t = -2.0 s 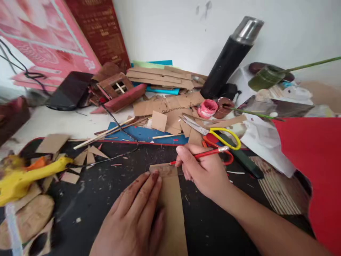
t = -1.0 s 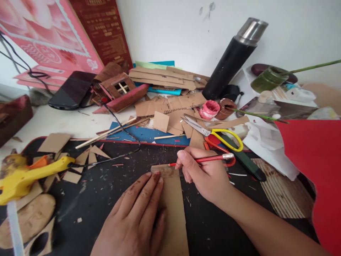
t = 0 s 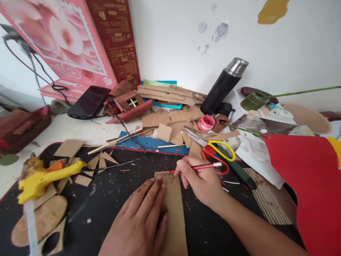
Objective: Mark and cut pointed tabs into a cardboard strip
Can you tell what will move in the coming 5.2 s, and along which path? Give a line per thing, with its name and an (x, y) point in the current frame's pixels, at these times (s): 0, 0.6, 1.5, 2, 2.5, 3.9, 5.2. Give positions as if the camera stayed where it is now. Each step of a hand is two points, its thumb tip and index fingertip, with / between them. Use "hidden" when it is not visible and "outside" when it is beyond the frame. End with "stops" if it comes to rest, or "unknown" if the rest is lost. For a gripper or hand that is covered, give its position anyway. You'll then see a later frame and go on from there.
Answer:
right hand: (177, 159)/(176, 177) (177, 161)/(175, 177) (172, 164)/(172, 180) (176, 161)/(176, 178) (176, 160)/(176, 177) stops

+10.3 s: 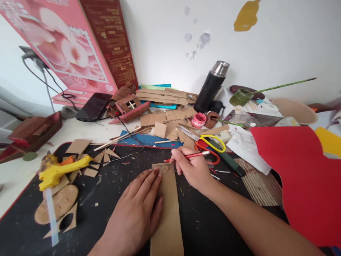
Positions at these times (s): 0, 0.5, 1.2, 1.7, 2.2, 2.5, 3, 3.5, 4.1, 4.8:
red pencil: (188, 156) (189, 155) (189, 156) (189, 157) (189, 154) (184, 160) (188, 154) (184, 166) (183, 162) (184, 161)
clear plastic ruler: (165, 169) (166, 168) (166, 171) (166, 171) (166, 172) (165, 173) (173, 199) (169, 200) (167, 199) (165, 199)
cardboard strip: (168, 206) (168, 206) (168, 209) (167, 206) (174, 199) (170, 201) stops
left hand: (159, 193)/(162, 175) (160, 194)/(163, 176) (161, 221)/(170, 196) outside/(185, 215) (168, 211)/(172, 187) (164, 199)/(165, 175) (150, 198)/(164, 187) (149, 194)/(160, 178) (151, 194)/(158, 176) (149, 192)/(157, 178)
right hand: (172, 148)/(172, 164) (173, 147)/(172, 163) (174, 148)/(172, 163) (172, 149)/(171, 164) (175, 145)/(173, 161) (172, 149)/(170, 167) (179, 142)/(176, 159) (167, 158)/(168, 172) (166, 157)/(165, 168) (167, 154)/(164, 166)

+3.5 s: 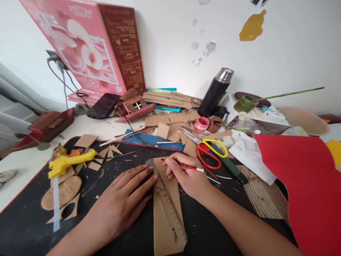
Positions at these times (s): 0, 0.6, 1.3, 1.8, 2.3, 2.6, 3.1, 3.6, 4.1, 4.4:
red pencil: (183, 166) (183, 163) (184, 162) (189, 156) (190, 153) (190, 154) (189, 155) (189, 156) stops
right hand: (167, 157)/(168, 172) (167, 156)/(165, 167) (168, 153)/(164, 165) (176, 144)/(170, 157) (179, 142)/(174, 157) (179, 143)/(173, 158) (176, 144)/(172, 158) (175, 145)/(171, 159) (173, 146)/(169, 160) (173, 147)/(168, 160)

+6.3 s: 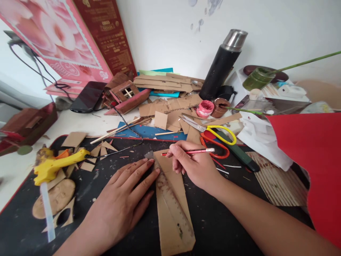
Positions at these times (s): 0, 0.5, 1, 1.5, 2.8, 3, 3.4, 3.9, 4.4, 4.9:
red pencil: (189, 152) (189, 152) (189, 152) (189, 153) (181, 158) (180, 158) (179, 159) (186, 162) (188, 162) (189, 161)
right hand: (169, 143)/(168, 160) (170, 143)/(169, 159) (170, 144)/(167, 159) (169, 144)/(167, 159) (163, 149)/(159, 163) (162, 150)/(159, 165) (160, 152)/(159, 166) (168, 151)/(165, 170) (169, 150)/(167, 172) (169, 150)/(169, 172)

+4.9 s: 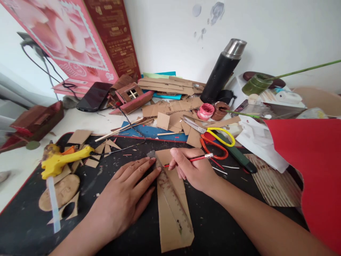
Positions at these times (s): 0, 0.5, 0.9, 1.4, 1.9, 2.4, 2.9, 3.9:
red pencil: (189, 160) (192, 155) (197, 150) (198, 150) (196, 150) (194, 150) (191, 150) (191, 151)
clear plastic ruler: (169, 193) (170, 194) (174, 202) (175, 207) (163, 205) (163, 201) (163, 198) (164, 196)
cardboard strip: (172, 196) (172, 196) (174, 195) (182, 194) (183, 196) stops
left hand: (152, 185)/(161, 169) (151, 188)/(160, 170) (152, 199)/(168, 181) (161, 198)/(173, 183) (157, 183)/(164, 167) (161, 188)/(168, 165) stops
right hand: (171, 148)/(170, 170) (176, 144)/(170, 159) (185, 134)/(176, 152) (185, 135)/(175, 152) (183, 137)/(174, 154) (181, 136)/(174, 153) (177, 137)/(171, 153) (175, 138)/(170, 155)

